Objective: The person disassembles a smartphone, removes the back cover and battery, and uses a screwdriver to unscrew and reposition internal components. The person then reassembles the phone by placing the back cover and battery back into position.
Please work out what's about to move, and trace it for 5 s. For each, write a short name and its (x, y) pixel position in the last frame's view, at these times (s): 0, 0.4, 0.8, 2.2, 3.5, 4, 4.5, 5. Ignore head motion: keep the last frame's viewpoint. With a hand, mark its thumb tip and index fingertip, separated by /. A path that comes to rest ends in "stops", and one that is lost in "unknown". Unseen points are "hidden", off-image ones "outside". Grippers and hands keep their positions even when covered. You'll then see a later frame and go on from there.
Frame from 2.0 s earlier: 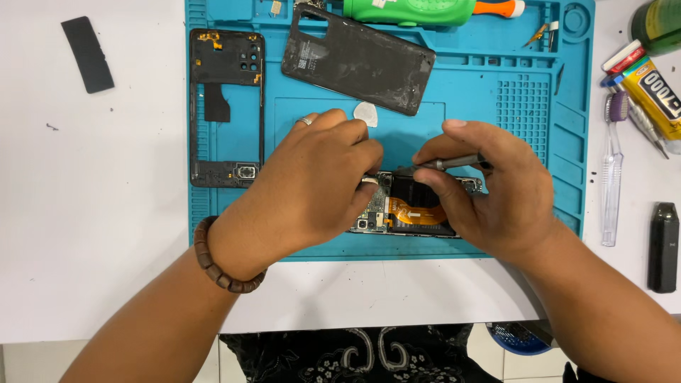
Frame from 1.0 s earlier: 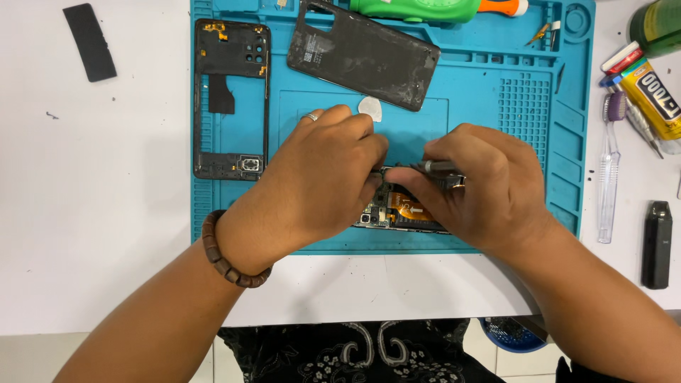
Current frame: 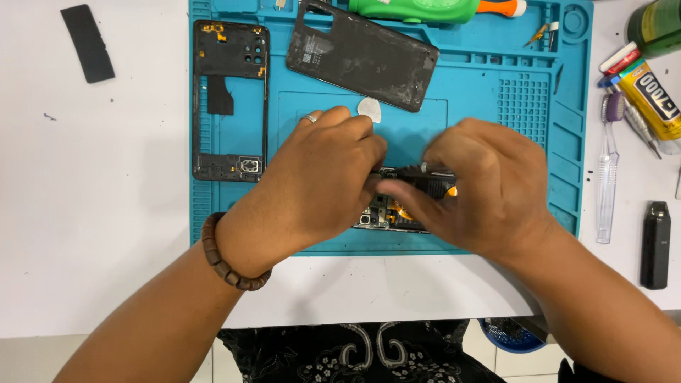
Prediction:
opened smartphone with orange flex cable: (408, 202) (408, 202) (408, 202) (408, 202) (411, 181) (406, 169) (453, 59) (521, 36)
black phone midframe: (230, 101) (230, 101) (230, 101) (230, 101) (230, 101) (230, 101) (244, 102) (323, 120)
silver precision screwdriver: (428, 168) (424, 172) (432, 170) (539, 83) (523, 84) stops
left hand: (379, 174)/(362, 179) (374, 176)/(360, 179) (376, 178)/(362, 178) (411, 237)/(426, 171) (442, 176)/(424, 88) (288, 74)/(206, 1) (283, 80)/outside (371, 103)/(326, 24)
right hand: (380, 187)/(437, 155) (405, 170)/(438, 166) (392, 175)/(448, 165) (514, 88)/(551, 89) (490, 150)/(465, 141) (486, 143)/(457, 132) (537, 124)/(505, 63) (580, 103)/(560, 37)

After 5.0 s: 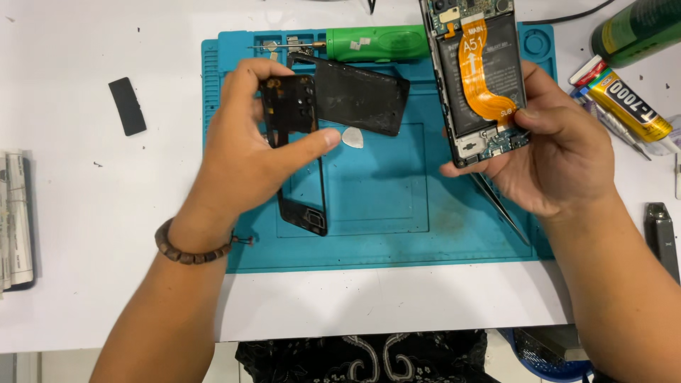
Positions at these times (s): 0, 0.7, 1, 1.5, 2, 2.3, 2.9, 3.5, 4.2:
opened smartphone with orange flex cable: (475, 66) (474, 69) (473, 68) (453, 93) (442, 96) (438, 102) (402, 149) (392, 159) (388, 165)
black phone midframe: (297, 152) (370, 178) (388, 169) (391, 173) (388, 172) (388, 172) (381, 183) (379, 186) (380, 176)
left hand: (333, 136)/(293, 79) (339, 131)/(339, 134) (344, 142)/(347, 121) (340, 136)/(356, 117) (338, 135)/(354, 120) (338, 134)/(354, 120) (332, 130)/(348, 122) (328, 127)/(344, 118) (341, 130)/(344, 117)
right hand: (515, 120)/(490, 67) (546, 110)/(484, 63) (551, 99)/(481, 62) (493, 172)/(463, 108) (504, 161)/(457, 118) (492, 170)/(455, 122) (447, 204)/(426, 157) (433, 211)/(416, 169) (426, 218)/(413, 172)

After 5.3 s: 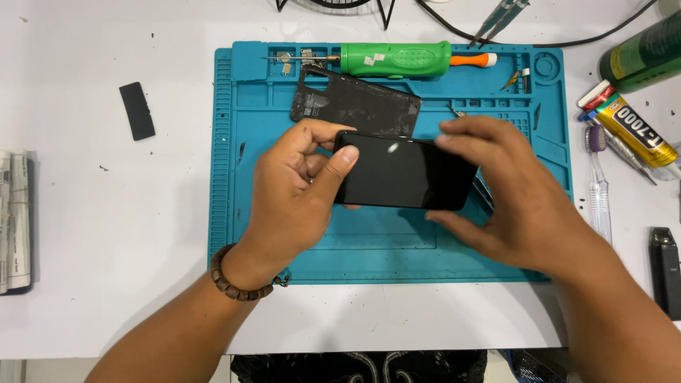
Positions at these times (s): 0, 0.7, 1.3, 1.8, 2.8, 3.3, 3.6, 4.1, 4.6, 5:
opened smartphone with orange flex cable: (403, 171) (424, 174) (432, 196) (440, 256) (418, 224) (422, 225) (417, 214) (422, 212) stops
black phone midframe: (403, 173) (425, 169) (433, 188) (440, 255) (418, 222) (422, 224) (417, 213) (422, 211) stops
left hand: (352, 151)/(355, 141) (388, 184)/(383, 164) (396, 204)/(397, 191) (425, 262)/(424, 248) (386, 231)/(380, 219) (414, 226)/(415, 225) (406, 219)/(407, 213) (415, 212)/(415, 212) (409, 209)/(413, 204) (406, 213)/(410, 210)
right hand: (432, 217)/(441, 139) (477, 183)/(465, 161) (498, 213)/(494, 181) (457, 280)/(449, 235) (444, 236)/(435, 211) (430, 229)/(425, 209) (422, 233)/(428, 185) (427, 217)/(427, 209) (431, 212)/(435, 202) (437, 212)/(442, 204)

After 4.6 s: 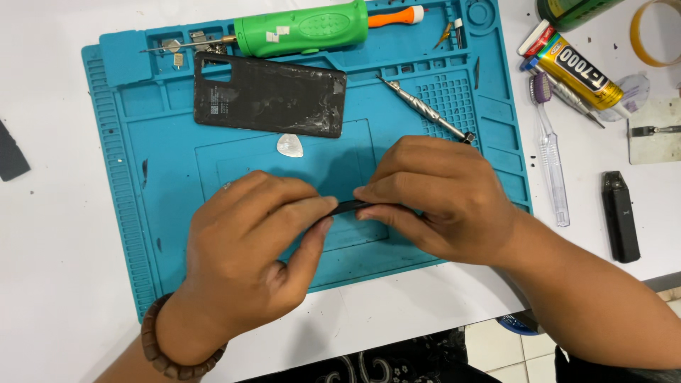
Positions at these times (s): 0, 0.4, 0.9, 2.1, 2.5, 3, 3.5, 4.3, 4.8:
opened smartphone with orange flex cable: (347, 206) (353, 207) (362, 204) (382, 224) (347, 257) (349, 235) (357, 228) (349, 219) (349, 212)
black phone midframe: (347, 205) (353, 206) (362, 203) (382, 223) (347, 257) (349, 234) (357, 227) (349, 218) (349, 210)
left hand: (331, 214)/(335, 206) (333, 215)/(336, 212) (335, 220)/(336, 214) (325, 235)/(322, 203) (365, 287)/(369, 267) (331, 260)/(331, 245) (315, 249)/(318, 243) (276, 246)/(271, 243) (258, 241)/(248, 240)
right hand: (356, 213)/(361, 199) (364, 210)/(369, 200) (381, 202)/(394, 194) (416, 246)/(414, 218) (398, 277)/(373, 253) (368, 238)/(364, 220) (361, 257)/(358, 207) (403, 222)/(404, 199) (419, 214)/(424, 188)

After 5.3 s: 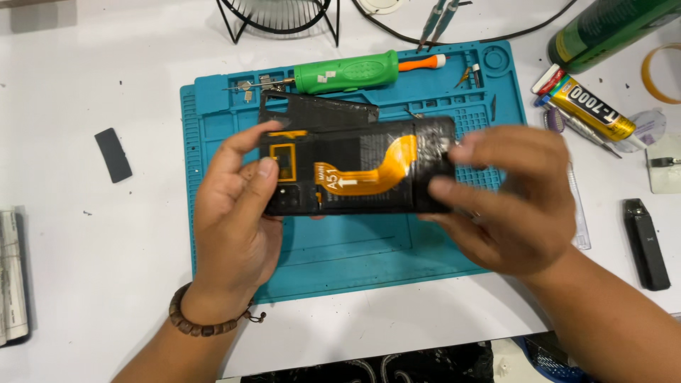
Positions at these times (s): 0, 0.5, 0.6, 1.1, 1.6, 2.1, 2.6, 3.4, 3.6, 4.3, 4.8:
opened smartphone with orange flex cable: (359, 169) (345, 163) (344, 164) (363, 185) (369, 202) (347, 212) (344, 245) (350, 240) stops
black phone midframe: (359, 169) (345, 163) (344, 164) (363, 185) (369, 202) (347, 212) (344, 245) (350, 240) stops
silver precision screwdriver: (415, 116) (415, 116) (415, 116) (415, 116) (415, 116) (415, 116) (415, 116) (415, 116) (415, 116) (471, 124) (371, 158)
metal tweezers: (449, 173) (449, 173) (449, 173) (449, 173) (449, 173) (449, 173) (449, 173) (491, 163) (496, 141) (466, 106) (466, 106)
left hand: (270, 161)/(278, 127) (256, 169)/(272, 147) (254, 170)/(271, 158) (262, 177)/(302, 165) (286, 170)/(323, 179) (257, 139)/(298, 196) (260, 207)/(267, 199) (272, 193)/(276, 185) (288, 199)/(292, 190) (315, 206)/(305, 214) (319, 181)/(314, 165)
right hand: (427, 215)/(438, 186) (431, 173)/(413, 156) (431, 175)/(412, 153) (436, 165)/(408, 180) (435, 164)/(421, 176) (367, 239)/(359, 174) (354, 274)/(347, 224) (514, 190)/(515, 188) (517, 172)/(522, 168) (494, 124)/(505, 126) (398, 163)/(427, 122)

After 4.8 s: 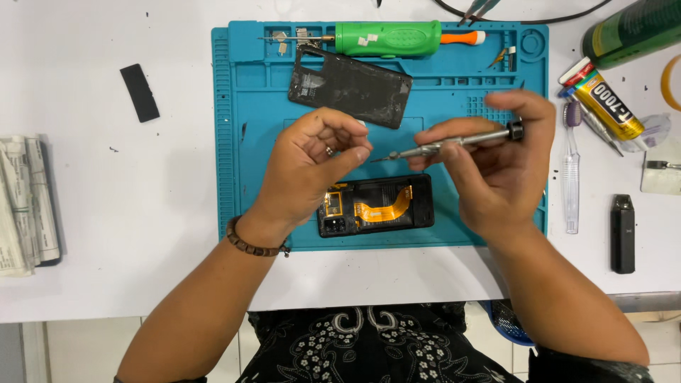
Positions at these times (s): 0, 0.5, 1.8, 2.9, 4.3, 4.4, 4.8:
opened smartphone with orange flex cable: (376, 205) (376, 205) (384, 201) (375, 190) stops
black phone midframe: (376, 205) (376, 205) (384, 201) (375, 190) stops
silver precision screwdriver: (452, 144) (456, 147) (478, 155) (463, 153) (445, 156) stops
left hand: (367, 150)/(364, 134) (366, 156)/(365, 138) (394, 235)/(403, 174) (385, 222)/(394, 169) stops
right hand: (448, 143)/(487, 111) (454, 153)/(499, 145) (463, 159)/(475, 146) (450, 153)/(459, 144) (433, 161)/(463, 153) (454, 159)/(462, 157) (451, 159)/(463, 154)

